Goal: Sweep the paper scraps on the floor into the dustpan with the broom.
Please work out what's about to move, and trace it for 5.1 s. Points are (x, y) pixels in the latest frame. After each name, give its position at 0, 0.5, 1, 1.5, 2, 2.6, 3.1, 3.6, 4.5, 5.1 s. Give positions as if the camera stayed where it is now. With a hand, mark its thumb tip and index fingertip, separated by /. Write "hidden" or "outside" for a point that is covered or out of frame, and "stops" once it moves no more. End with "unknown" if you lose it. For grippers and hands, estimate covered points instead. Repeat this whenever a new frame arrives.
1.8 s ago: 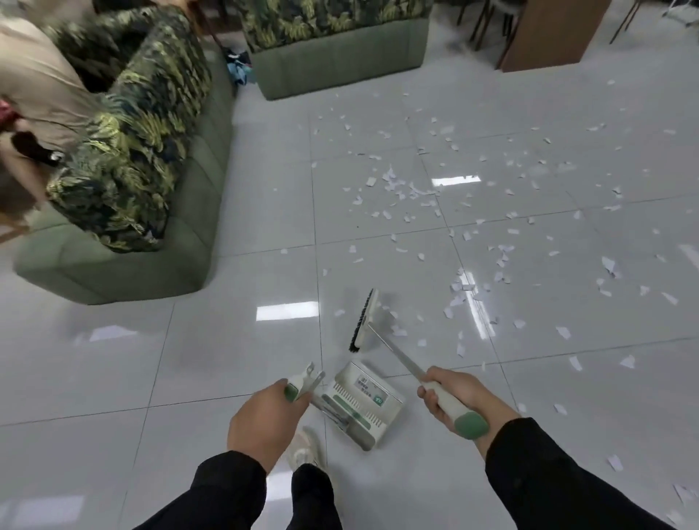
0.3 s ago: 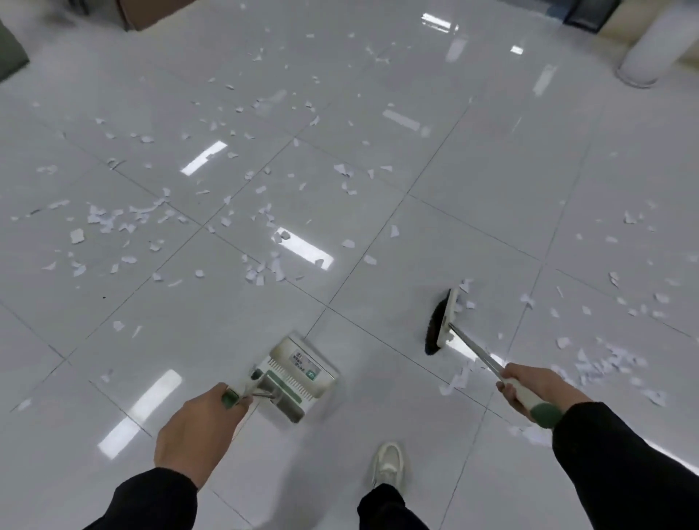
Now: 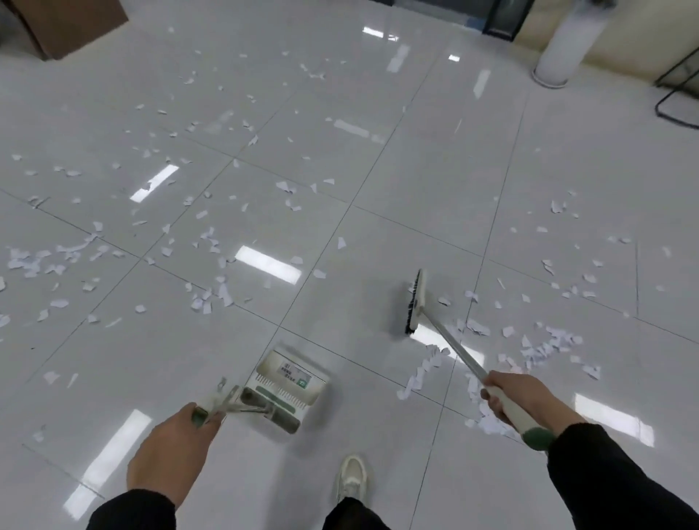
white and green broom: (459, 350) (432, 441) (569, 386) outside outside (584, 344) (634, 276) (617, 276) (510, 155) (480, 112)
white and green long-handled dustpan: (284, 389) (313, 440) (460, 426) (565, 367) (581, 282) (550, 229) (554, 208) (568, 179) (507, 99) (513, 67)
pile of white paper scraps: (524, 366) (519, 415) (586, 406) (655, 381) (634, 342) (598, 300) (630, 232) (538, 301) stops
left hand: (220, 410)/(207, 419) (285, 432)/(271, 458) (427, 408)/(422, 431) (527, 336)/(522, 353) (564, 268)/(550, 272) (522, 209)/(512, 206) (521, 191)/(510, 188) (542, 160)/(535, 159) (503, 83)/(493, 80) (515, 54)/(507, 49)
right hand: (484, 384)/(484, 393) (484, 487)/(485, 491) (637, 417)/(636, 422) outside outside (575, 346)/(570, 344) (623, 290)/(618, 291) (595, 275)/(593, 274) (496, 152)/(497, 158) (473, 106)/(474, 112)

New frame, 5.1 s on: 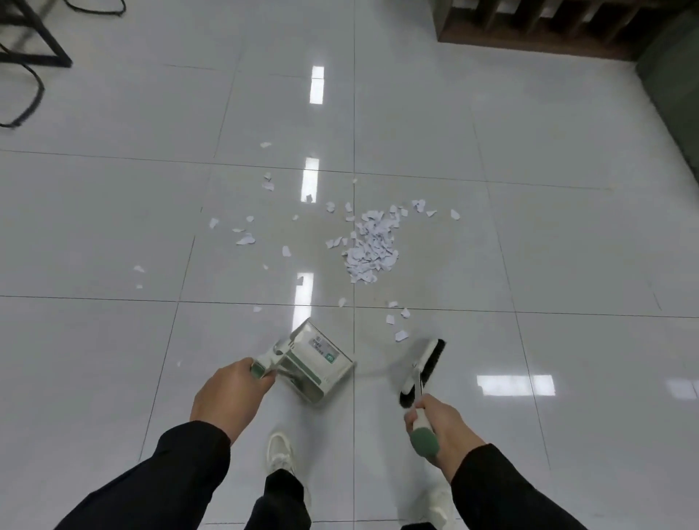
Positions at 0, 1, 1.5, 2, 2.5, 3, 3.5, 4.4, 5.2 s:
white and green broom: (419, 393) (395, 233) (503, 163) (454, 150) (396, 135) (374, 182) (269, 141) (370, 78) (308, 17)
white and green long-handled dustpan: (313, 362) (285, 234) (389, 153) (384, 134) (318, 145) (267, 133) (218, 135) (292, 64) (265, 34)
pile of white paper scraps: (371, 244) (327, 164) (407, 126) (386, 168) (332, 209) (332, 209) (258, 186) (236, 206) (236, 206)
left hand: (270, 366)/(259, 387) (265, 237)/(256, 248) (360, 153)/(351, 162) (356, 130)/(348, 138) (297, 134)/(287, 143) (241, 129)/(226, 142) (198, 130)/(184, 135) (270, 64)/(262, 76) (247, 29)/(242, 38)
right hand: (416, 410)/(413, 403) (415, 260)/(411, 264) (506, 182)/(504, 186) (455, 170)/(455, 170) (412, 160)/(411, 158) (381, 198)/(376, 201) (283, 160)/(282, 163) (377, 91)/(375, 93) (333, 23)/(333, 26)

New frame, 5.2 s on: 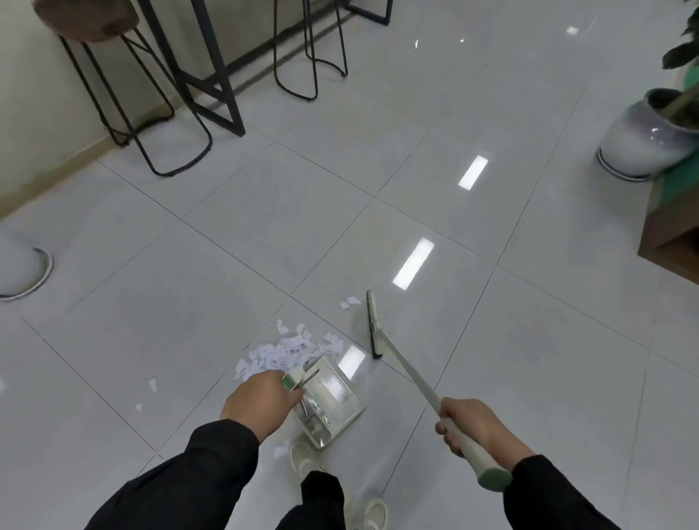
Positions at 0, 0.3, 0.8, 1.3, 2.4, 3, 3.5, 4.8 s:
white and green broom: (415, 376) (412, 325) (331, 345) (310, 368) outside (270, 434) (163, 469) outside
white and green long-handled dustpan: (325, 402) (308, 358) (268, 371) (221, 505) outside outside outside outside
pile of white paper scraps: (286, 352) (286, 352) (277, 332) (167, 451) outside outside (44, 514) outside
left hand: (303, 385)/(288, 397) (272, 356)/(254, 374) (239, 383)/(234, 412) outside outside outside outside outside
right hand: (445, 422)/(442, 424) (418, 359)/(418, 362) (353, 367)/(351, 369) (347, 384)/(347, 389) outside (296, 460)/(297, 467) (187, 489)/(185, 491) outside

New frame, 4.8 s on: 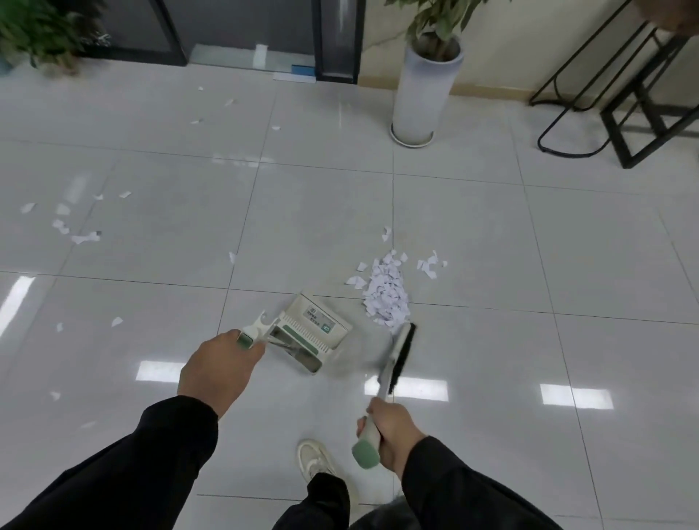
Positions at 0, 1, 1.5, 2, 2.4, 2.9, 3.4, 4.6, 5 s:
white and green broom: (384, 385) (505, 262) (474, 220) (421, 200) (452, 219) (347, 279) (219, 247) (354, 128) (284, 150)
white and green long-handled dustpan: (309, 333) (369, 244) (423, 201) (384, 196) (338, 204) (238, 234) (141, 247) (263, 130) (240, 144)
pile of white paper scraps: (386, 293) (409, 220) (430, 176) (365, 157) (317, 171) (256, 194) (174, 197) (225, 113) (201, 120)
left hand: (258, 336)/(245, 360) (331, 243)/(324, 260) (388, 208)/(383, 225) (353, 207)/(348, 223) (305, 210)/(299, 223) (198, 240)/(184, 256) (110, 258)/(97, 279) (233, 139)/(230, 149) (210, 148)/(208, 157)
right hand: (367, 410)/(364, 411) (518, 286)/(516, 290) (476, 243)/(474, 243) (441, 220)/(440, 219) (465, 247)/(463, 250) (341, 308)/(340, 313) (231, 263)/(233, 264) (359, 141)/(363, 146) (296, 162)/(296, 170)

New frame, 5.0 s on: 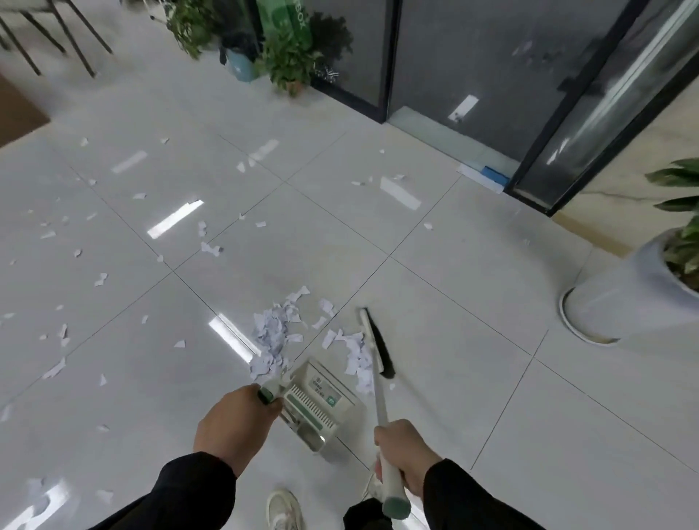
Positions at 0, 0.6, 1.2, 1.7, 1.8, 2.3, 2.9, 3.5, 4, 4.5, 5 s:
white and green broom: (380, 399) (347, 449) (197, 431) (193, 347) (231, 340) (448, 290) (554, 194) (550, 173) (439, 126) (378, 75) (412, 82)
white and green long-handled dustpan: (316, 405) (196, 441) (106, 430) (100, 375) (126, 360) (333, 280) (457, 178) (452, 138) (410, 116) (337, 93) (341, 78)
pile of white paper scraps: (297, 330) (188, 367) (148, 365) (77, 289) (196, 271) stops
left hand: (275, 395)/(262, 415) (158, 422)/(140, 450) (62, 417)/(35, 448) (58, 382)/(39, 409) (90, 365)/(72, 389) (294, 267)/(288, 283) (431, 172)/(423, 176) (435, 141)/(425, 145) (389, 116)/(384, 125) (331, 101)/(328, 104) (325, 83)/(322, 90)
right hand: (383, 439)/(378, 442) (348, 506)/(340, 514) (181, 460)/(177, 463) (206, 375)/(206, 374) (245, 371)/(245, 372) (463, 321)/(457, 322) (560, 212)/(559, 215) (542, 185)/(543, 189) (436, 138)/(428, 139) (395, 89)/(391, 86) (416, 92)/(416, 96)

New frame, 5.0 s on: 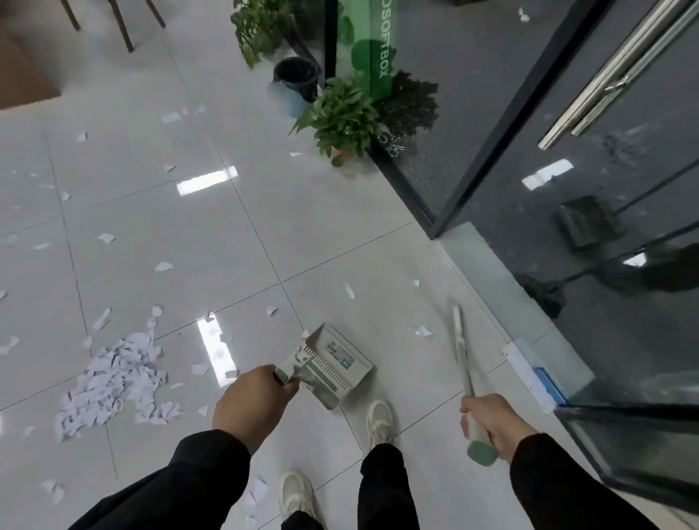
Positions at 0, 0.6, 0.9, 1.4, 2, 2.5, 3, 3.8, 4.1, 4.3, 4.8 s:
white and green broom: (467, 380) (439, 304) (493, 278) (333, 309) (282, 324) (186, 430) outside outside outside outside outside
white and green long-handled dustpan: (331, 366) (352, 326) (362, 309) (302, 329) (183, 407) outside outside outside outside outside outside
pile of white paper scraps: (112, 382) (112, 382) (112, 382) (112, 382) (112, 382) (112, 382) (112, 382) (112, 382) (112, 382) outside outside
left hand: (295, 373)/(279, 397) (327, 331)/(324, 351) (330, 314)/(324, 336) (282, 364)/(279, 391) (150, 478)/(156, 522) outside outside outside outside outside outside
right hand: (465, 415)/(463, 415) (471, 349)/(467, 351) (508, 311)/(505, 311) (341, 334)/(339, 340) (312, 356)/(310, 358) (191, 468)/(197, 456) outside outside outside outside outside

